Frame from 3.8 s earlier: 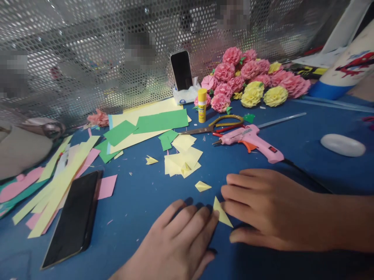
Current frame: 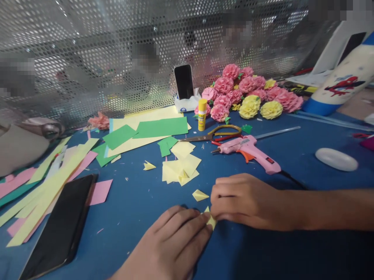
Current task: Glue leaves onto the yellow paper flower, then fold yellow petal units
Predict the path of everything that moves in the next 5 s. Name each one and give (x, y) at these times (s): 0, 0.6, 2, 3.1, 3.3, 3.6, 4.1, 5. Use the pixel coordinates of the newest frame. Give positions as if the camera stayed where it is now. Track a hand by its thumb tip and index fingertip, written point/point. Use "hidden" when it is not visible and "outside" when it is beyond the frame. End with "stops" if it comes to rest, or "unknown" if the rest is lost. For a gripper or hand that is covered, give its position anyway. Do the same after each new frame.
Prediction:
folded yellow paper petal: (210, 218) (209, 215) (210, 215) (210, 214) (212, 222) (215, 221) (214, 226) (213, 223)
left hand: (200, 249)/(212, 228) (197, 242)/(214, 226) (199, 243)/(212, 230) (202, 257)/(214, 237) (191, 246)/(203, 232) (205, 250)/(215, 231) (200, 246)/(216, 230) (197, 244)/(211, 233)
right hand: (218, 215)/(216, 219) (214, 213)/(212, 213) (225, 212)/(215, 212) (215, 219)/(220, 216) (223, 220)/(225, 226) (228, 235)/(231, 221) (212, 219)/(217, 217) (219, 222)/(222, 220)

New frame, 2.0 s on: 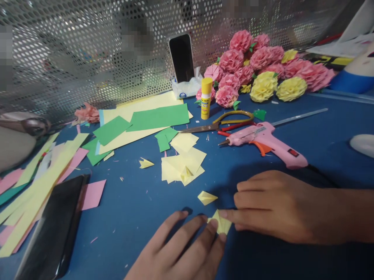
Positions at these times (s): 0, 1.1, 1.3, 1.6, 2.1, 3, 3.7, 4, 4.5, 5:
folded yellow paper petal: (221, 222) (220, 221) (225, 236) (228, 232) (227, 237) (226, 235) (225, 224) (227, 231) (224, 230) (225, 227)
left hand: (208, 260)/(223, 239) outside/(227, 252) (200, 272)/(214, 246) (217, 268)/(228, 243) (211, 266)/(229, 242) (207, 264)/(223, 246) (210, 259)/(220, 242) (212, 264)/(222, 241) (213, 268)/(224, 236) (210, 269)/(222, 238)
right hand: (243, 223)/(227, 219) (227, 229)/(233, 224) (241, 236)/(242, 240) (250, 257)/(249, 232) (223, 227)/(229, 224) (234, 236)/(236, 229) (251, 253)/(234, 238) (250, 240)/(258, 243) (234, 234)/(236, 232) (227, 219)/(235, 225)

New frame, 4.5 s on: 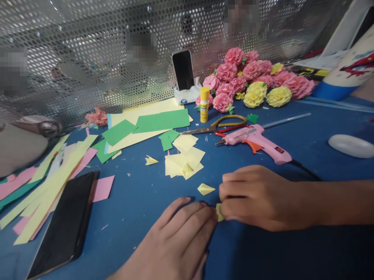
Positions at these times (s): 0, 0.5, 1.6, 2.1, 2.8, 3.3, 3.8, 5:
folded yellow paper petal: (220, 212) (221, 212) (219, 211) (221, 208) (219, 210) (215, 194) stops
yellow paper square: hidden hidden hidden hidden hidden hidden (174, 165) (237, 243)
left hand: (210, 242)/(219, 219) (207, 243)/(218, 220) (208, 240)/(218, 223) (209, 239)/(219, 225) (211, 249)/(219, 232) (188, 218)/(201, 215) (174, 156)/(167, 151) (220, 230)/(224, 233)
right hand: (227, 213)/(230, 215) (222, 203)/(230, 210) (223, 200)/(225, 208) (238, 234)/(240, 231) (235, 224)/(233, 214) (232, 218)/(220, 208) (237, 220)/(224, 212) (239, 235)/(236, 225)

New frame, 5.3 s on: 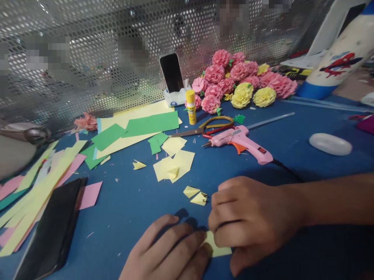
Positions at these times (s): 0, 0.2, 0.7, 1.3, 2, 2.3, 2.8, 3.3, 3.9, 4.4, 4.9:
yellow paper square: (216, 244) (215, 244) (216, 244) (216, 245) (216, 245) (216, 245) (216, 245) (216, 245) (217, 245) (208, 246) (213, 246)
left hand: (200, 257)/(209, 250) (202, 255)/(211, 255) (196, 260)/(211, 252) (193, 263)/(210, 253) (194, 265)/(211, 255) (196, 263)/(211, 253) (195, 262)/(210, 255) (196, 266)/(211, 255) (209, 268)/(215, 249) outside/(211, 248) outside/(207, 248)
right hand: (224, 270)/(222, 241) (222, 255)/(217, 244) (214, 240)/(218, 232) (218, 247)/(226, 235) (221, 251)/(228, 239) (221, 251)/(227, 239) (210, 234)/(219, 226) (214, 233)/(226, 232) (213, 232)/(227, 232) (217, 262)/(203, 240) (244, 266)/(244, 259)

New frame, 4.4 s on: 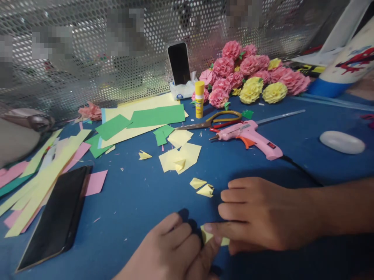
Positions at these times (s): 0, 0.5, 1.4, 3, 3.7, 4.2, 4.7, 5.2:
yellow paper square: (215, 235) (220, 235) (219, 237) (218, 233) (221, 237) (221, 237) stops
left hand: (222, 269)/(218, 237) (221, 267)/(215, 236) (213, 225)/(211, 230) (205, 237)/(212, 233) (210, 242)/(215, 232) (210, 247)/(218, 241) (206, 246)/(211, 242) (213, 270)/(211, 256)
right hand: (226, 249)/(211, 229) (249, 256)/(250, 248) (219, 230)/(231, 229) (231, 225)/(223, 228) (230, 230)/(235, 228) (234, 241)/(231, 231) (236, 241)/(243, 237) unknown

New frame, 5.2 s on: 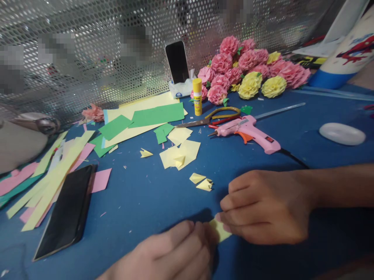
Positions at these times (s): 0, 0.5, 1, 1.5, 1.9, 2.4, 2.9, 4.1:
yellow paper square: (220, 230) (218, 222) (218, 222) (217, 222) (217, 221) (216, 224) (215, 223) (211, 217)
left hand: (211, 257)/(211, 245) (203, 241)/(209, 229) (204, 234)/(212, 226) (207, 238)/(216, 229) (206, 234)/(212, 232) (204, 232)/(212, 230) (196, 242)/(204, 239) (191, 222)/(203, 223)

